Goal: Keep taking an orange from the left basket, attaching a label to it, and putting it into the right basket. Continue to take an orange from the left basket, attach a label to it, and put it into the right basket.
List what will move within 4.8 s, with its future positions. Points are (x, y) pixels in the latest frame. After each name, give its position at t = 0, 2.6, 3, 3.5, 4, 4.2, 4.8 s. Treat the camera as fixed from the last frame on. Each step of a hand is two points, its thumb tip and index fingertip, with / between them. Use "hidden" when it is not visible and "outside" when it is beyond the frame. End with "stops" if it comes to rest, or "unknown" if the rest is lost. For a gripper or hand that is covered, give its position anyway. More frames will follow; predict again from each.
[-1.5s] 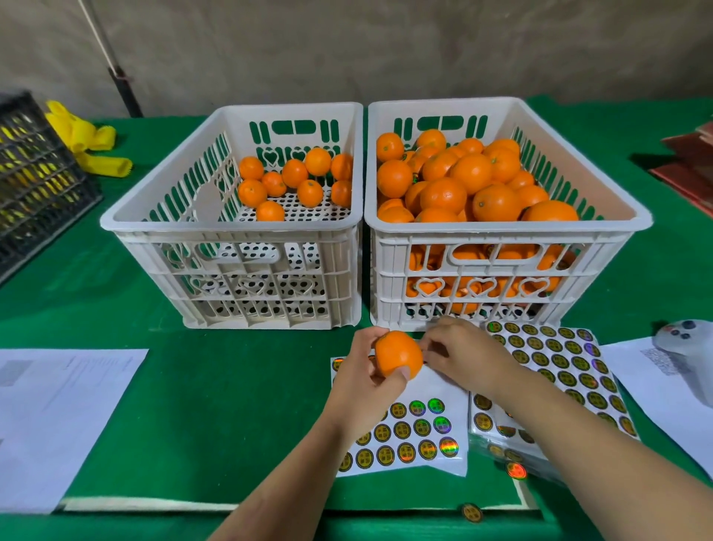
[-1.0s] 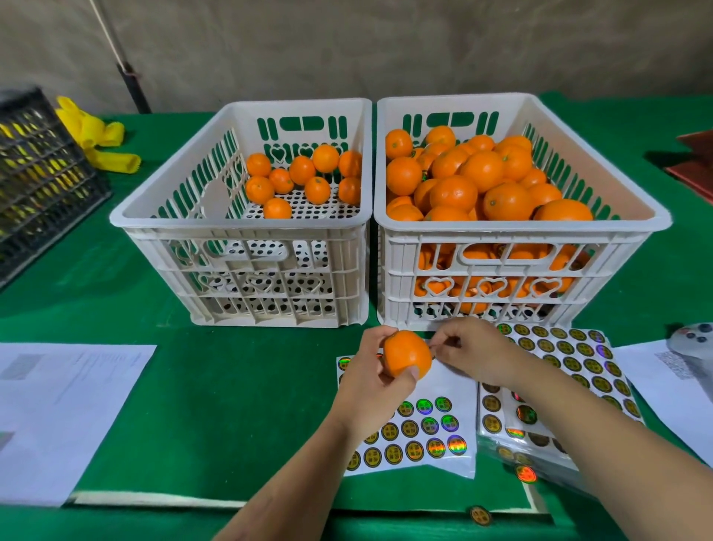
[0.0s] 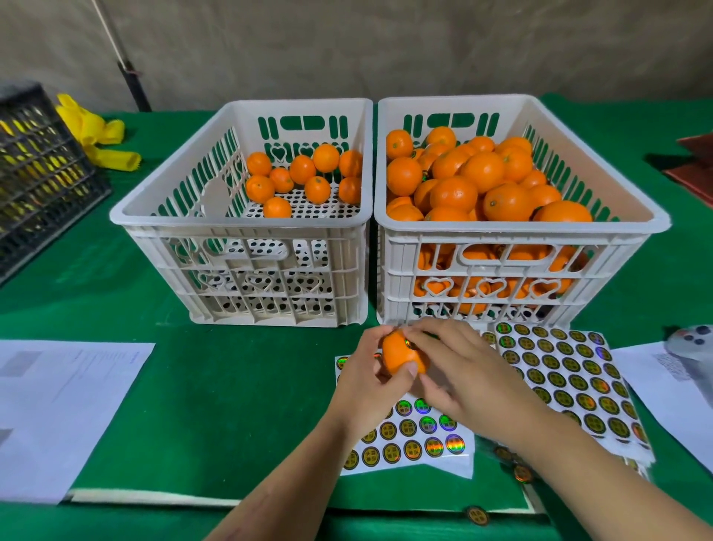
orange: (402, 354) hidden hidden (502, 217) stops
orange: (276, 209) (318, 164) (303, 276) (355, 349) (393, 362) stops
round holographic sticker: (410, 342) hidden hidden (501, 220) stops
left hand: (415, 365)/(400, 331) (332, 172)/(324, 150) (327, 282)/(299, 235) (368, 360)/(349, 327) (402, 370)/(388, 340) stops
right hand: (419, 377)/(409, 335) (414, 191)/(426, 182) (415, 191)/(430, 179) (401, 352)/(396, 329) (409, 354)/(401, 360) (408, 351)/(403, 364) (412, 344)/(428, 366)

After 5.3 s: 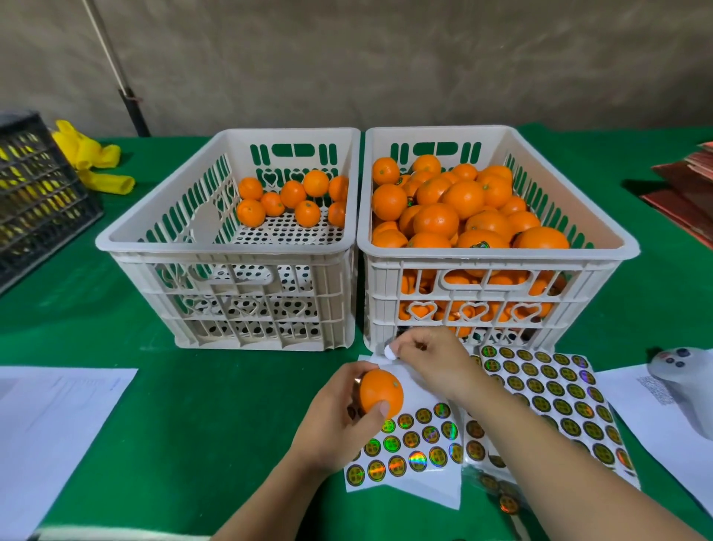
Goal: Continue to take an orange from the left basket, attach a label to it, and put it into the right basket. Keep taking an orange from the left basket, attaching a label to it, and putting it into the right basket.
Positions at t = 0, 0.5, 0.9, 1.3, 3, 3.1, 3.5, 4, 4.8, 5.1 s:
orange: (381, 394) (380, 395) (376, 392) (428, 187) (391, 231) stops
orange: (306, 213) (306, 213) (306, 213) (306, 213) hidden (328, 199) (319, 183) (341, 364) (361, 371) (362, 371)
round holographic sticker: (391, 351) (379, 387) hidden hidden hidden hidden hidden hidden hidden hidden
left hand: (387, 405)/(376, 372) (390, 410)/(383, 374) (377, 382)/(379, 364) (375, 379)/(377, 365) unknown
right hand: (398, 346)/(390, 353) (392, 404)/(379, 389) (374, 418)/(364, 363) (416, 216)/(434, 159) (405, 214)/(423, 162) (406, 217)/(423, 165) (413, 214)/(425, 176) (379, 376)/(377, 360) (371, 414)/(378, 386) (374, 400)/(370, 386)

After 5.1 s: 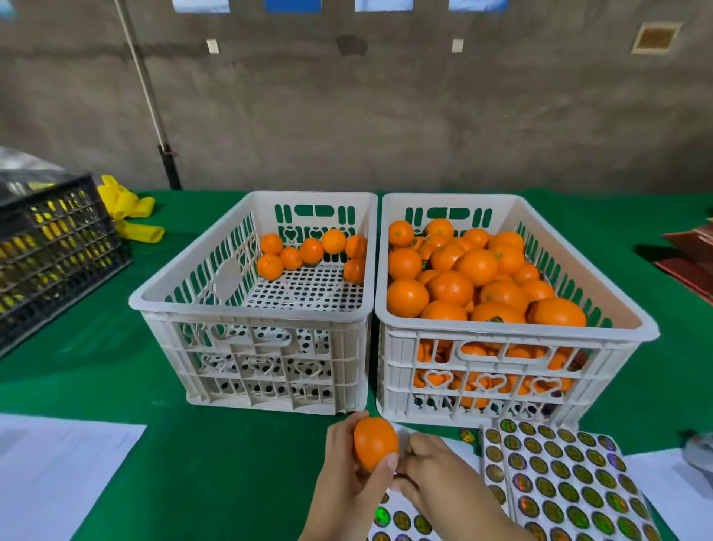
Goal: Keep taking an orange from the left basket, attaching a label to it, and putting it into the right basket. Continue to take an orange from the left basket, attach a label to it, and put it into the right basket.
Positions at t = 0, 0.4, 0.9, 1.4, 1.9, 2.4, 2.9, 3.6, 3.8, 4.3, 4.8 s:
orange: (375, 443) (376, 444) (377, 443) (376, 444) (375, 443) (373, 442) (372, 442) (375, 444) (376, 446) (369, 445) (414, 306)
left hand: (397, 460)/(369, 414) (400, 459)/(368, 414) (400, 458)/(368, 411) (399, 455)/(368, 412) (393, 457)/(369, 413) (394, 458)/(366, 413) (396, 458)/(366, 414) (396, 461)/(370, 414) (398, 461)/(370, 415) (388, 460)/(375, 419) (373, 443)/(379, 420)
right hand: (387, 476)/(383, 458) (392, 477)/(398, 490) (405, 459)/(402, 472) (387, 473)/(391, 462) (392, 471)/(397, 462) (393, 481)/(402, 468) (398, 479)/(403, 474) (414, 434)/(409, 449) (418, 409)/(409, 407) (389, 488)/(367, 434) (413, 337)/(428, 273)

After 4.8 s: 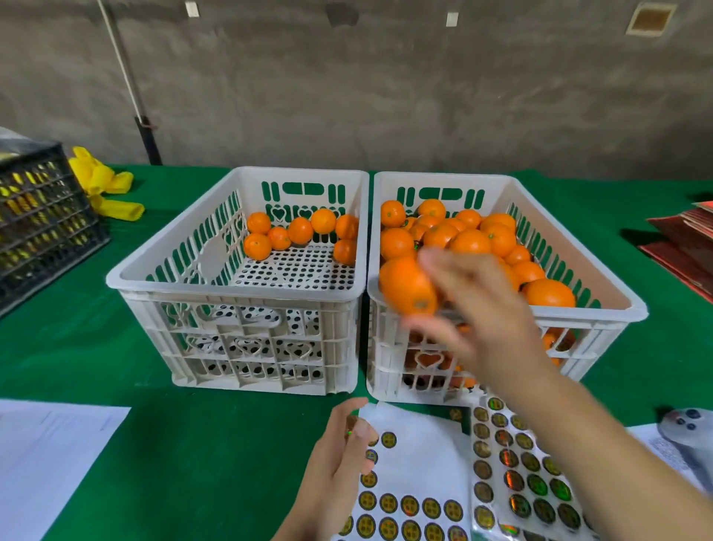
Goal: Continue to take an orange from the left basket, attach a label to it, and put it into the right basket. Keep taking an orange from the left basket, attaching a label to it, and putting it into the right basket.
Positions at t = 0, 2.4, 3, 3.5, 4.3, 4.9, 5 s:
orange: (409, 286) (397, 248) stops
orange: (323, 221) (343, 214) (367, 432) stops
left hand: (364, 422)/(370, 400) (356, 226)/(341, 207) (386, 450)/(365, 406) (368, 434)/(365, 412) (369, 438)/(366, 413) (368, 422)/(368, 411) (365, 421)/(368, 413)
right hand: (408, 317)/(424, 252) (403, 247)/(414, 231) (396, 252)/(397, 243) (384, 444)/(389, 431) (394, 435)/(397, 444) (362, 476)/(369, 403) (357, 470)/(368, 397)

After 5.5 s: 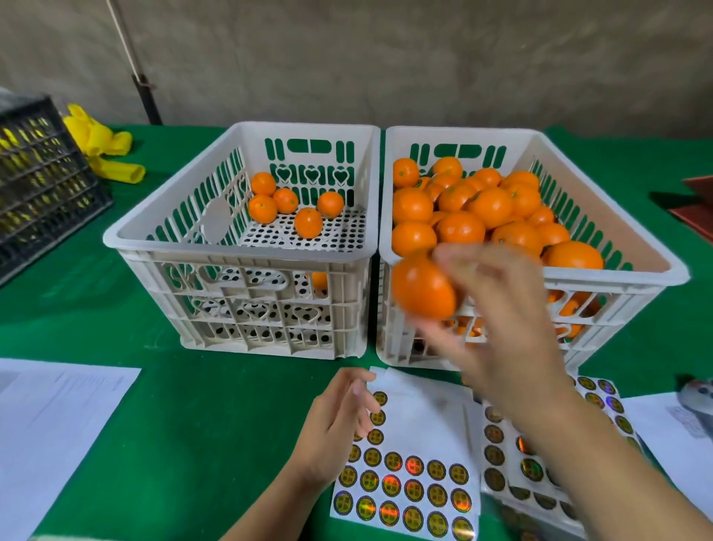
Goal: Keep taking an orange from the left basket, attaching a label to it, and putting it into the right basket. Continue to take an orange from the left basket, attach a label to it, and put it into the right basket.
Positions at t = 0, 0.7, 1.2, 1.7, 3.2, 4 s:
orange: (423, 287) (453, 195) hidden hidden (502, 221) (502, 221)
orange: (320, 280) (320, 280) (320, 280) hidden (357, 394) (355, 394)
left hand: (357, 377)/(372, 378) (368, 396)/(376, 394) (341, 212)/(332, 220) (325, 240)/(327, 230) (343, 375)/(350, 370) (345, 372)/(356, 366)
right hand: (414, 318)/(440, 251) (412, 220)/(426, 170) (401, 206)/(434, 166) (411, 218)/(436, 178) (373, 404)/(376, 405) (349, 430)/(352, 373)

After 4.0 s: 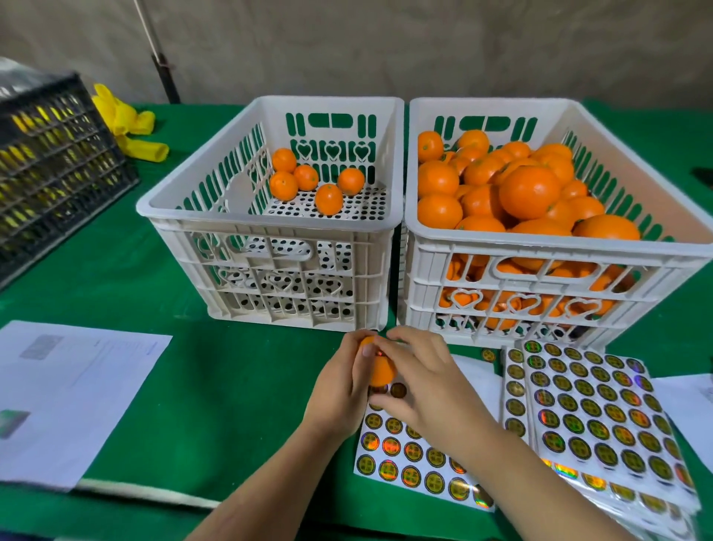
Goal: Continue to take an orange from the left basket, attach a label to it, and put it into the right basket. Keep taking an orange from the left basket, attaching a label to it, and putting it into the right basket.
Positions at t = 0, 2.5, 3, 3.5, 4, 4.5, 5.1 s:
orange: (378, 363) (487, 145) (484, 157) (480, 168) stops
orange: (329, 200) (371, 131) (353, 358) (378, 381) (392, 394) (394, 402) (393, 401)
white sheet of holographic stickers: (429, 435) (429, 435) (429, 435) (429, 435) (433, 416) (438, 428) (443, 435)
left hand: (368, 342)/(378, 338) (379, 158)/(360, 129) (366, 382)/(337, 328) (376, 372)/(376, 367) (392, 382)/(374, 397) (400, 392)/(386, 390) (400, 392)/(386, 390)
right hand: (371, 398)/(374, 344) (440, 180)/(460, 163) (450, 181)/(456, 160) (388, 404)/(402, 395) (416, 388)/(427, 398) (408, 382)/(410, 378) (417, 395)/(423, 397)

